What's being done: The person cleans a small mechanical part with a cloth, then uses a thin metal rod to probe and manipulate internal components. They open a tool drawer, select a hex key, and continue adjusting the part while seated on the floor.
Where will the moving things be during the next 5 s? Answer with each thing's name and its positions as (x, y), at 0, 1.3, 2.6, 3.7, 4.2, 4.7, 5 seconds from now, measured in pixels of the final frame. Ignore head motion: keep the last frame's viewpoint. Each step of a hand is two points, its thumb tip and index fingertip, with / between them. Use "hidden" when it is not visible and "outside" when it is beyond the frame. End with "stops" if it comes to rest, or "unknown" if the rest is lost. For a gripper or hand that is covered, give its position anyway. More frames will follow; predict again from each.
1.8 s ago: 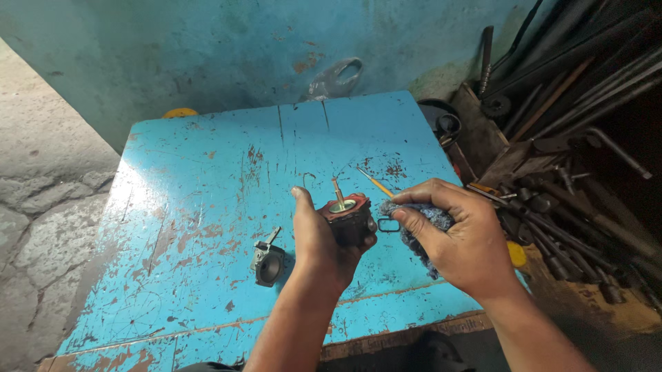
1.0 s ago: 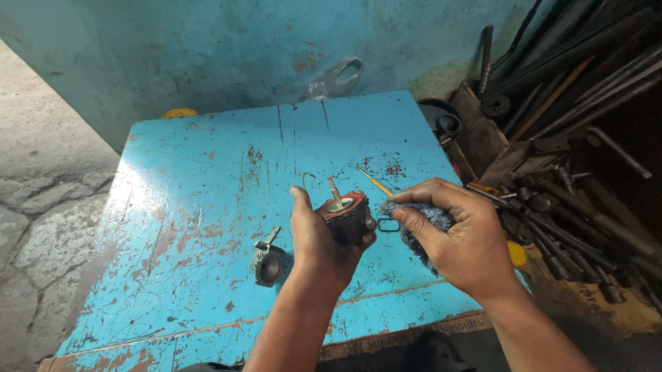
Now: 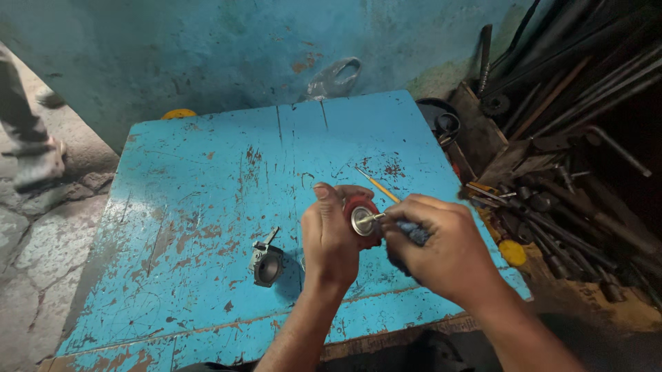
black pump body with red diaphragm and stem: (361, 219) (359, 223) (345, 213) (364, 204) (386, 203) (328, 185) (321, 185)
blue-grey cloth: (411, 234) (406, 232) (394, 246) (406, 232) (412, 230) (351, 225) (393, 221)
left hand: (317, 184)/(369, 200) (307, 193)/(370, 202) (290, 183)/(354, 196) (314, 189)/(351, 184) (361, 186)/(390, 189) (281, 187)/(346, 182) (269, 186)/(330, 167)
right hand: (385, 232)/(384, 223) (383, 231)/(384, 217) (368, 241)/(366, 224) (385, 210)/(391, 201) (414, 190)/(415, 185) (355, 255)/(340, 226) (388, 232)/(396, 191)

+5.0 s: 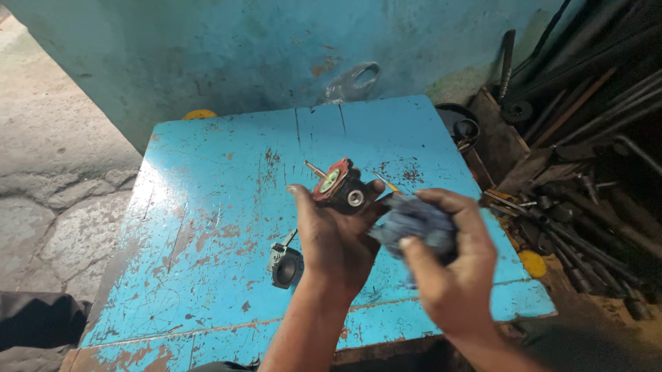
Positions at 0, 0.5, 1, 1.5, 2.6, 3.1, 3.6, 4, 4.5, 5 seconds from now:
black pump body with red diaphragm and stem: (342, 188) (348, 187) (312, 181) (324, 184) (329, 183) (319, 182) (333, 178) (335, 179) (341, 184) (341, 183)
blue-grey cloth: (417, 227) (441, 222) (385, 253) stops
thin metal rod: (331, 232) (331, 232) (331, 232) hidden hidden hidden (457, 179) (420, 221) (423, 204) (440, 195)
left hand: (291, 188)/(352, 171) (299, 185)/(365, 166) (266, 165)/(310, 163) (282, 166)/(323, 166) (286, 169)/(340, 166) (276, 169)/(325, 163) (288, 168)/(334, 158) (291, 170)/(336, 157) (299, 172)/(347, 161) (299, 174)/(346, 165)
right hand: (409, 237)/(419, 197) (441, 226)/(445, 192) (398, 274)/(383, 232) (350, 249)/(355, 246) (332, 253)/(345, 253) (357, 250)/(360, 249) (423, 183)/(434, 174) (381, 214)/(389, 206) (379, 208)/(380, 198) (401, 199)/(407, 187)

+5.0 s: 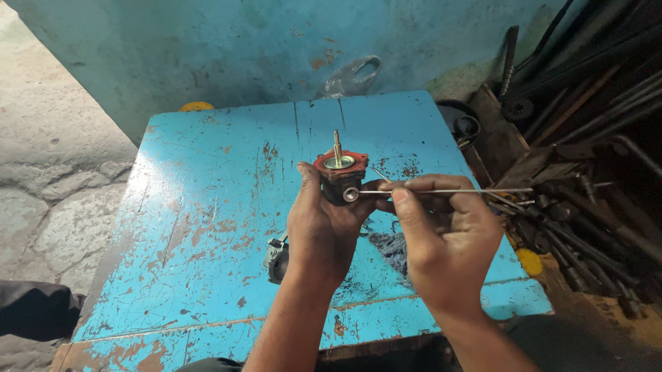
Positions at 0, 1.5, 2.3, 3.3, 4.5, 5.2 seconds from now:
black pump body with red diaphragm and stem: (341, 178) (352, 189) (360, 187) (375, 181) (369, 186) (368, 187)
thin metal rod: (445, 191) (417, 209) (454, 199) (484, 180) (483, 177) (483, 175)
left hand: (298, 168)/(347, 160) (319, 184)/(362, 175) (324, 175)/(372, 169) (379, 188)/(372, 174) (409, 195)/(375, 193) (407, 195)/(375, 198)
right hand: (403, 195)/(410, 183) (373, 201)/(375, 192) (407, 189)/(414, 179) (436, 174)/(440, 166) stops

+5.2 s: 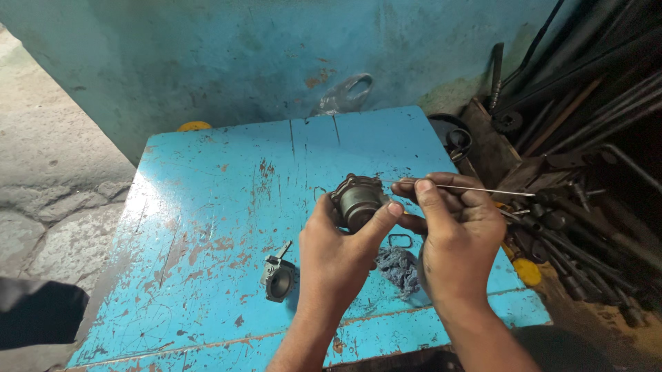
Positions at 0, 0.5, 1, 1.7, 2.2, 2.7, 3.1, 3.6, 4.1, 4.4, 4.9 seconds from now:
black pump body with red diaphragm and stem: (359, 202) (359, 204) (350, 201) (320, 203) (300, 255) (360, 299) (405, 305) outside (407, 370) stops
thin metal rod: (465, 188) (458, 188) (432, 210) (410, 227) (451, 230) (464, 267) (460, 273) (454, 280) stops
grey metal pump cover with lever: (278, 280) (278, 280) (278, 280) (278, 280) (278, 280) (278, 280) (278, 280) (278, 280) (278, 280) outside outside
left hand: (396, 209)/(366, 212) (398, 212)/(361, 205) (387, 210)/(352, 205) (356, 208)/(321, 196) (326, 258)/(290, 242) (375, 313)/(347, 273) (409, 331)/(394, 266) (391, 371)/(384, 328) outside/(292, 369) outside outside
right hand: (425, 185)/(424, 178) (420, 187)/(422, 180) (432, 185)/(438, 177) (401, 245)/(403, 241) (428, 240)/(426, 237) (446, 264)/(459, 262) (412, 304)/(389, 285) outside outside/(404, 366) outside/(406, 366) (415, 370)/(419, 369)

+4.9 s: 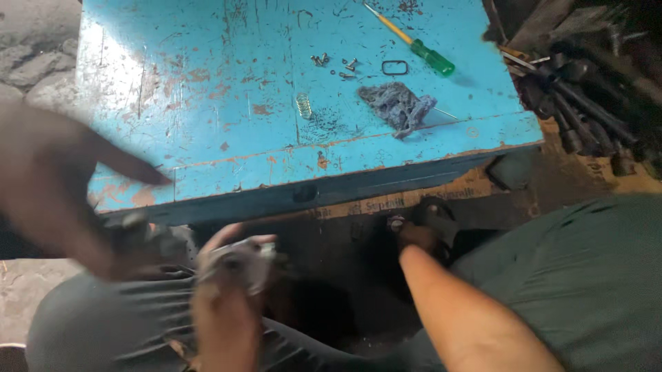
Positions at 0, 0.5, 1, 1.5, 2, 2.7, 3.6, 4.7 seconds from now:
grey metal pump cover with lever: (240, 265) (338, 234) (342, 222) stops
small coil spring: (304, 104) (304, 104) (304, 104) (304, 104) (315, 180) (324, 244) hidden hidden
left hand: (217, 253)/(236, 223) (335, 218)/(341, 227) (318, 213)/(333, 217) (231, 238)/(258, 232) (217, 248)/(230, 253) (241, 164)/(272, 159) (310, 79)/(318, 78) (304, 105)/(308, 98)
right hand: (404, 226)/(407, 226) (345, 260)/(341, 268) (351, 244)/(349, 242) (339, 257)/(341, 251) (280, 210)/(271, 232) (305, 216)/(304, 225) (357, 234)/(356, 215) (335, 125)/(337, 122)

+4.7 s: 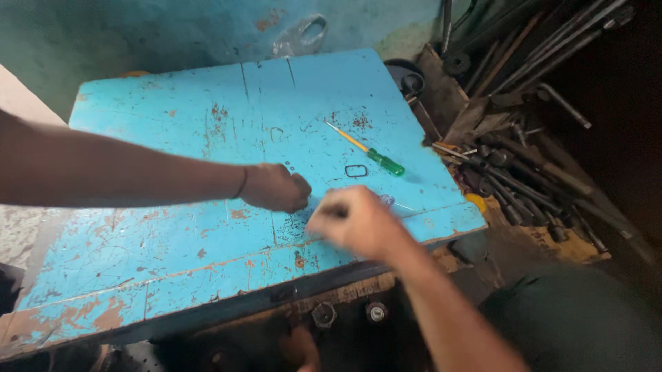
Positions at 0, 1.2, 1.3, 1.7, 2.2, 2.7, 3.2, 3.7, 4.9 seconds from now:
blue-grey cloth: (385, 202) (346, 326) (347, 325) (360, 332) (297, 314) (314, 256) (314, 267) (310, 272) (316, 252)
thin metal rod: (403, 207) (403, 207) (403, 207) (403, 207) (340, 197) (328, 206) (310, 217) (313, 229) (309, 203)
black rectangular gasket: (356, 170) (356, 170) (356, 170) (356, 170) (356, 170) (356, 170) (356, 170) (348, 184) (327, 218)
left hand: (280, 206)/(283, 200) (356, 300)/(373, 283) (357, 300)/(374, 285) (381, 297)/(394, 282) (322, 264)/(319, 252) (313, 219)/(314, 217) (317, 231)/(317, 239) (316, 240)/(317, 243) (319, 220)/(318, 221)
right hand: (316, 231)/(316, 227) (389, 215)/(389, 210) (387, 211)/(389, 201) (383, 208)/(384, 203) (366, 210)/(357, 193) (337, 227)/(337, 199) (343, 190)/(341, 179) (346, 190)/(353, 185) (365, 188)/(365, 167)

